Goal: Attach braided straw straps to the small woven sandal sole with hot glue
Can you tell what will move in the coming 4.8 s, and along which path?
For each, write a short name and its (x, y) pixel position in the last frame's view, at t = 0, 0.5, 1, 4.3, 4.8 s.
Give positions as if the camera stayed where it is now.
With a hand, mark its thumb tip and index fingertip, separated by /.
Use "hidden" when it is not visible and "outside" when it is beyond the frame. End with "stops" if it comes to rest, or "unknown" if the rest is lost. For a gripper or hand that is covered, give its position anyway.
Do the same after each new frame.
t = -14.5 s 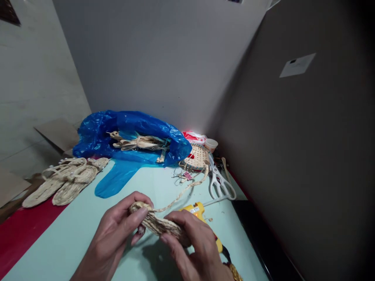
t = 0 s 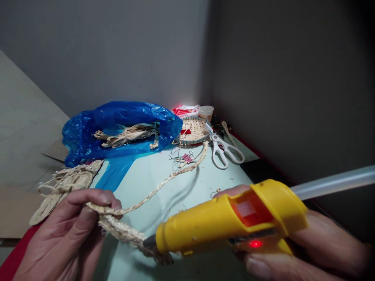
small woven straw sole with braided tail: (130, 235) (128, 237) (116, 227) (148, 255) (144, 263)
yellow hot glue gun: (240, 221) (238, 220) (232, 199) (203, 207) (203, 207)
left hand: (103, 205)/(97, 203) (101, 204)/(93, 203) (81, 201)/(84, 196) unknown
right hand: (243, 279)/(222, 216) (239, 268)/(218, 217) (233, 218)/(222, 243) (172, 278)/(159, 236) outside/(153, 240)

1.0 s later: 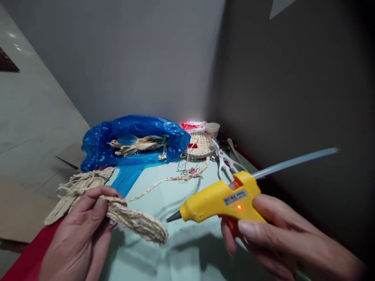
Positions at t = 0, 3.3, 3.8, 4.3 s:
small woven straw sole with braided tail: (134, 220) (159, 244) (157, 249) (164, 238)
yellow hot glue gun: (229, 201) (206, 207) stops
right hand: (228, 215)/(220, 238) (179, 265)/(169, 230) (173, 270)/(164, 231) (183, 263)/(171, 233)

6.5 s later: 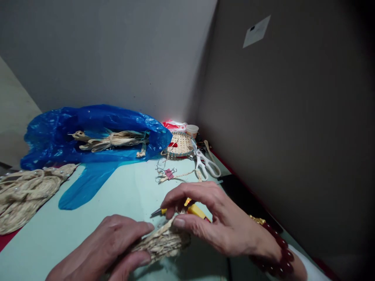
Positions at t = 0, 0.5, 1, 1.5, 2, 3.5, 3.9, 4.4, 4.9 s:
small woven straw sole with braided tail: (158, 244) (155, 241) (145, 233) (107, 205) (124, 207) (160, 206) (160, 207) (158, 210) (161, 214)
right hand: (171, 220)/(163, 214) (176, 229)/(163, 237) (170, 209)/(158, 208) (185, 170)/(181, 173) (150, 213)/(158, 221) (152, 212)/(160, 215) (154, 213)/(160, 216) (150, 216)/(159, 221) (155, 216)/(159, 219)

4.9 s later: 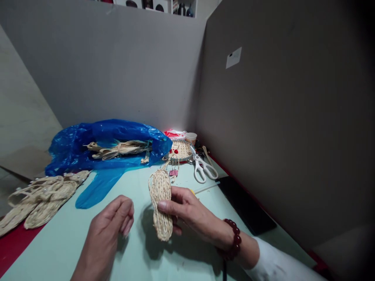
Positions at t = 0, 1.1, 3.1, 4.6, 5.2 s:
small woven straw sole with braided tail: (161, 204) (141, 195) (100, 209) (132, 244) (129, 241)
left hand: (137, 198)/(132, 217) (146, 200)/(142, 206) (82, 213)/(92, 207) (123, 234)/(131, 224) (130, 220)/(130, 232)
right hand: (156, 203)/(160, 210) (175, 177)/(175, 179) (129, 116)/(139, 116) (144, 219)/(142, 230) (140, 223)/(135, 231)

